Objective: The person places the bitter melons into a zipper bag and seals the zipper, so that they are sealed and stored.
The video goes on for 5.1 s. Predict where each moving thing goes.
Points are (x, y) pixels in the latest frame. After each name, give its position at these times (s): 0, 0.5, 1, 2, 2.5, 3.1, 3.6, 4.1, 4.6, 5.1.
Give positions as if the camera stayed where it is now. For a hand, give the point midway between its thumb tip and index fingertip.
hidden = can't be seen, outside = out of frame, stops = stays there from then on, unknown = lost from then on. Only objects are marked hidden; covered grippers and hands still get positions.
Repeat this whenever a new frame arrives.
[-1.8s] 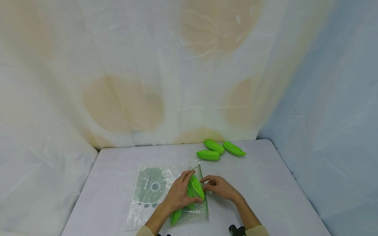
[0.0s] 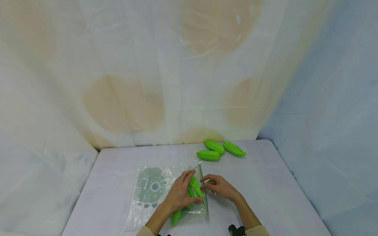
green bitter melon: (187, 195) (185, 196) (184, 195) (182, 194) (181, 193) stops

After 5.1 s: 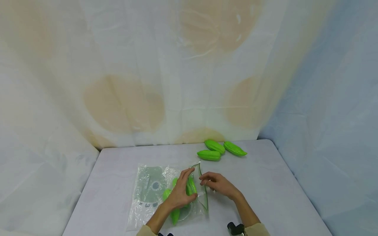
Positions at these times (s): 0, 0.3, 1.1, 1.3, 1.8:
right hand: (203, 180) (207, 176) (232, 159) (236, 156) (242, 150)

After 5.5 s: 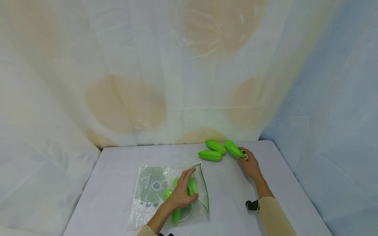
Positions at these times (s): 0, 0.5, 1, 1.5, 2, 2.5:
green bitter melon: (234, 149) (234, 150) (231, 151) (227, 154) (222, 158) (218, 164)
right hand: (240, 152) (239, 154) (236, 155) (233, 157) (228, 160) (225, 165)

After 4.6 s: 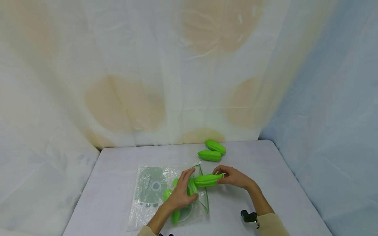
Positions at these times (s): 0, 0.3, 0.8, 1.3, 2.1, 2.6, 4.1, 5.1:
green bitter melon: (191, 188) (191, 188) (191, 188) (189, 188) (187, 187) (187, 187) (184, 186) (181, 186)
green bitter melon: (207, 180) (207, 181) (207, 181) (204, 183) (201, 183) (201, 183) (199, 185) (198, 186)
right hand: (215, 178) (215, 179) (215, 180) (213, 183) (209, 184) (208, 184) (204, 186) (204, 186)

